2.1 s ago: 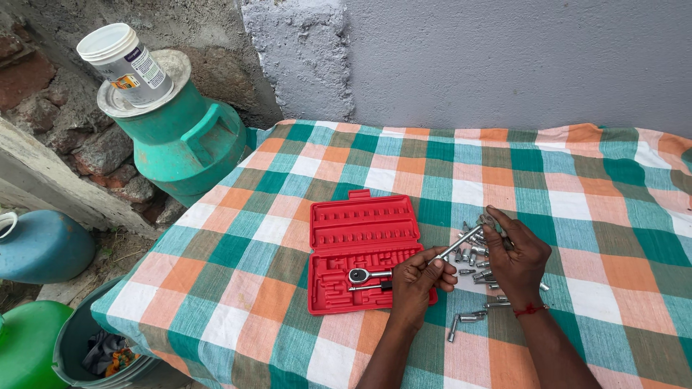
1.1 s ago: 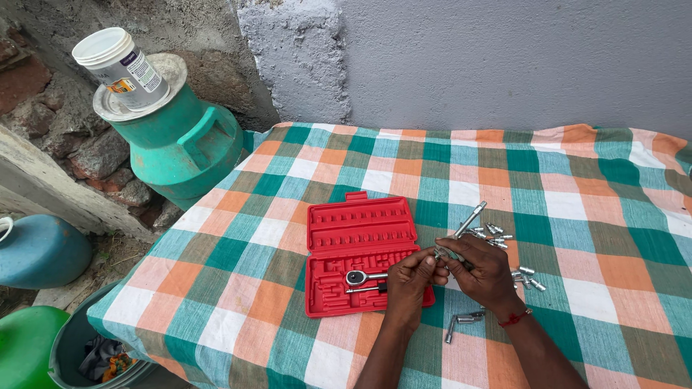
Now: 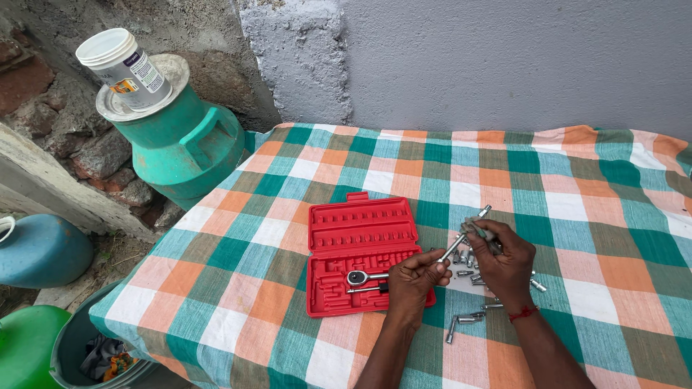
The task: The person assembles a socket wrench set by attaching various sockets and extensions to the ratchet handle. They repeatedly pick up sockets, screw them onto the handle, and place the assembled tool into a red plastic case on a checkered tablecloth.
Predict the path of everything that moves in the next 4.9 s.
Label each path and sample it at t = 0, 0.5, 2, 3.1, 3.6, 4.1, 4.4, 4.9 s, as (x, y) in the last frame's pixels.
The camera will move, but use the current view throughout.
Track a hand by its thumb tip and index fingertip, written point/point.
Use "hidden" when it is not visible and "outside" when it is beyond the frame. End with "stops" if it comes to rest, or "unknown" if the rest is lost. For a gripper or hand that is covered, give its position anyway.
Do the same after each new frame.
small grey-green wiping rag: (476, 230) (486, 224) (449, 256) (471, 237) (481, 227) (486, 227) (465, 237) (478, 228)
left hand: (444, 265)/(443, 252) (444, 264)/(445, 252) (432, 254)/(446, 259) (432, 257)/(444, 257) (434, 257)/(446, 256) (441, 260)/(450, 258) stops
right hand: (465, 238)/(470, 224) (477, 229)/(480, 214) (451, 260)/(447, 241) (462, 242)/(464, 225) (471, 235)/(475, 217) (474, 234)/(477, 216) (458, 246)/(459, 227) (467, 235)/(470, 217)

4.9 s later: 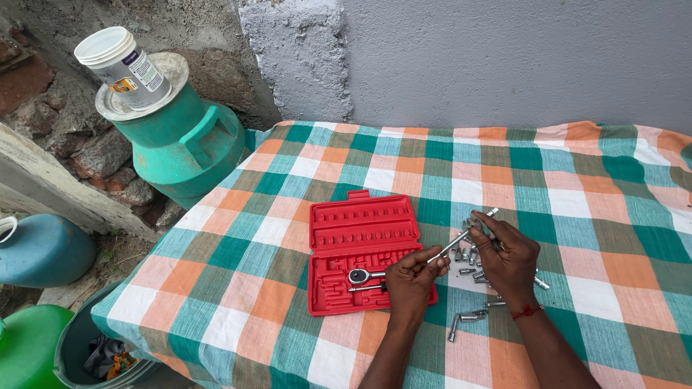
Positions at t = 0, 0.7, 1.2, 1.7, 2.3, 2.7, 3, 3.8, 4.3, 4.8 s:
long chrome socket extension bar: (462, 237) (457, 240) (433, 245) (417, 251) (438, 259) (433, 256) (432, 256) (429, 253) (431, 253) (442, 260)
small grey-green wiping rag: (477, 226) (450, 247) (459, 242) (463, 239) (454, 247) (445, 259) (441, 265) (433, 283) (435, 281) (468, 236)
left hand: (440, 262)/(439, 248) (436, 260)/(439, 252) (416, 250)/(400, 231) (417, 249)/(419, 230) (429, 259)/(441, 249) (419, 255)/(436, 242) (412, 248)/(435, 243) (401, 249)/(433, 241) (406, 249)/(436, 242) (450, 260)/(453, 246)
right hand: (466, 233)/(469, 215) (445, 251)/(445, 234) (449, 250)/(448, 232) (456, 245)/(454, 233) (447, 258)/(448, 246) (435, 270)/(435, 254) (434, 274)/(432, 258) (429, 291)/(423, 274) (431, 288)/(424, 271) (466, 242)/(460, 226)

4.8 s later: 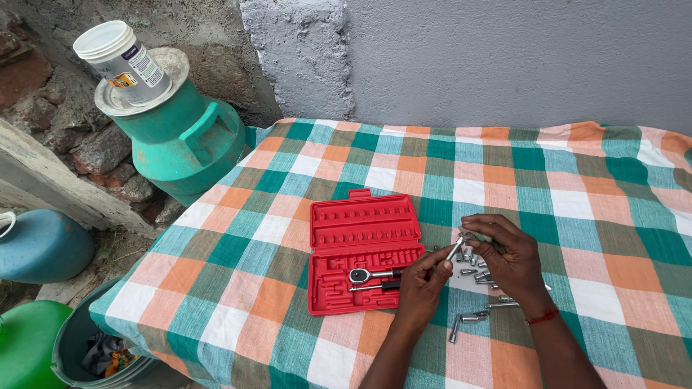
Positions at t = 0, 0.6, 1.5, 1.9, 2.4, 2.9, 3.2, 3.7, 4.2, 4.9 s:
long chrome socket extension bar: (446, 260) (455, 268) (461, 276) (452, 264) (450, 268) (449, 263) (448, 272) (453, 263) (455, 270) (449, 260)
small grey-green wiping rag: (472, 237) (484, 246) (492, 242) (524, 228) (482, 244) (508, 227) (476, 258) (514, 239) (478, 251) (495, 235)
left hand: (454, 261)/(457, 247) (458, 270)/(459, 254) (468, 278)/(471, 260) (454, 267)/(455, 250) (453, 270)/(456, 259) (448, 264)/(450, 256) (455, 269)/(454, 263) (452, 264)/(453, 255) (461, 272)/(458, 262) (447, 266)/(451, 250)
right hand: (470, 243)/(465, 227) (473, 246)/(468, 246) (482, 242)/(469, 245) (520, 222)/(505, 218) (477, 252)/(462, 252) (502, 228)/(492, 224) (458, 259)/(451, 253) (527, 222)/(503, 236) (467, 252)/(461, 251) (501, 240)/(485, 221)

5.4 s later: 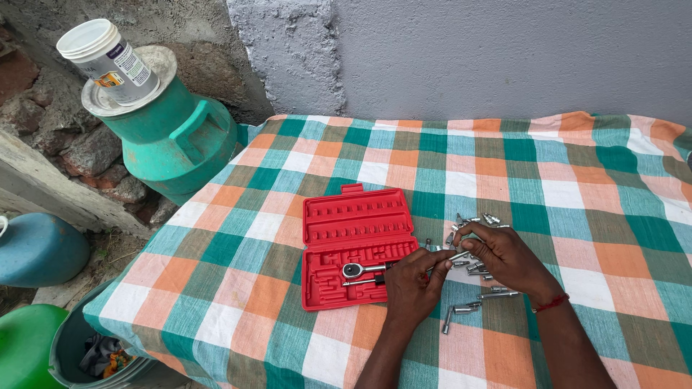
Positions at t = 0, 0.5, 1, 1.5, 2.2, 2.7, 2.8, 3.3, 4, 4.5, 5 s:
long chrome socket extension bar: (447, 260) (451, 256) (441, 257) (440, 249) (425, 248) (427, 251) (423, 255) (353, 288) (345, 300) (345, 300) (339, 305)
small grey-green wiping rag: (471, 240) (493, 228) (474, 241) (481, 239) (465, 245) (454, 249) (453, 251) (400, 289) (392, 297) (439, 283) (485, 270)
left hand: (450, 262)/(450, 254) (447, 257)/(450, 250) (442, 259)/(443, 252) (433, 253)/(440, 251) (414, 248)/(427, 254) (426, 253)/(428, 246) (421, 262)/(423, 250) (322, 300)/(329, 287) (312, 308)/(317, 299) (302, 312)/(310, 298) (354, 290)/(359, 281)
right hand: (462, 243)/(456, 243) (486, 229)/(478, 226) (461, 244)/(453, 238) (462, 233)/(472, 223) (435, 249)/(412, 239) (448, 243)/(441, 226) (442, 244)/(434, 229) (379, 293)/(372, 282) (376, 304)/(373, 293) (383, 294)/(375, 289) (456, 244)/(451, 237)

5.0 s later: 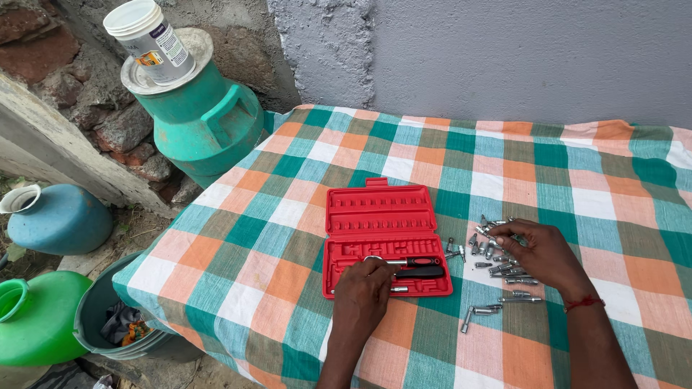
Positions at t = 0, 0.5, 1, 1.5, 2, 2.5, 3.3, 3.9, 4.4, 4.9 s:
long chrome socket extension bar: (370, 290) (385, 289) stops
small grey-green wiping rag: (520, 272) (567, 264) (563, 265) (562, 264) (558, 262) (527, 253) (489, 238) (502, 239) (514, 227) (527, 220)
chrome sliding T-handle bar: (514, 276) (514, 276) (514, 276) (519, 271) (515, 252) (483, 228) (497, 214) (506, 217) (510, 222) (514, 227)
left hand: (389, 276)/(395, 268) (504, 282)/(506, 282) (499, 277)/(500, 271) (500, 266)/(498, 266) (495, 242)/(494, 242) (502, 239)/(510, 240) (491, 243)/(503, 246) (495, 246)/(506, 238) (496, 251)/(503, 235) (497, 254)/(506, 238)
right hand: (494, 243)/(489, 235) (559, 282)/(550, 270) (553, 280)/(553, 272) (547, 275)/(542, 269) (537, 273)/(533, 266) (511, 254)/(498, 247) (501, 251)/(490, 236) (504, 250)/(499, 235) (512, 238)/(512, 225) (522, 232)/(522, 220)

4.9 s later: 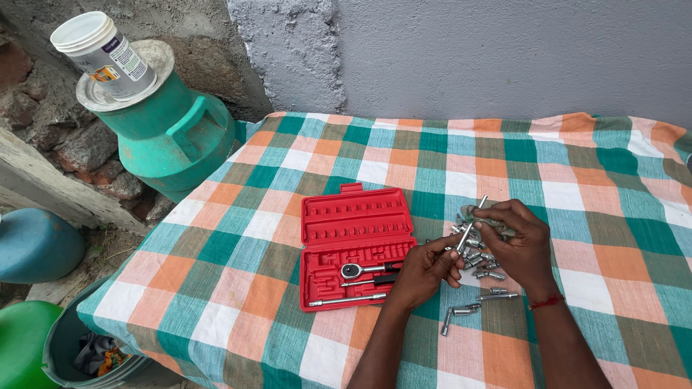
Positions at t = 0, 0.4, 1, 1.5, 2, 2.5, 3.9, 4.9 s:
small grey-green wiping rag: (479, 217) (475, 220) (485, 214) (472, 229) (465, 239) (462, 238) (455, 238) (481, 208)
left hand: (455, 253)/(463, 236) (454, 254)/(461, 238) (458, 256)/(464, 239) (457, 254)/(459, 239) (456, 251)/(457, 240) (456, 252)/(455, 241) (453, 247)/(451, 239) (452, 246)/(446, 236)
right hand: (475, 230)/(474, 217) (470, 233)/(469, 220) (477, 226)/(475, 214) (471, 236)/(467, 223) (464, 246)/(458, 233) (461, 247)/(456, 236) (458, 246)/(450, 233) (478, 223)/(475, 208)

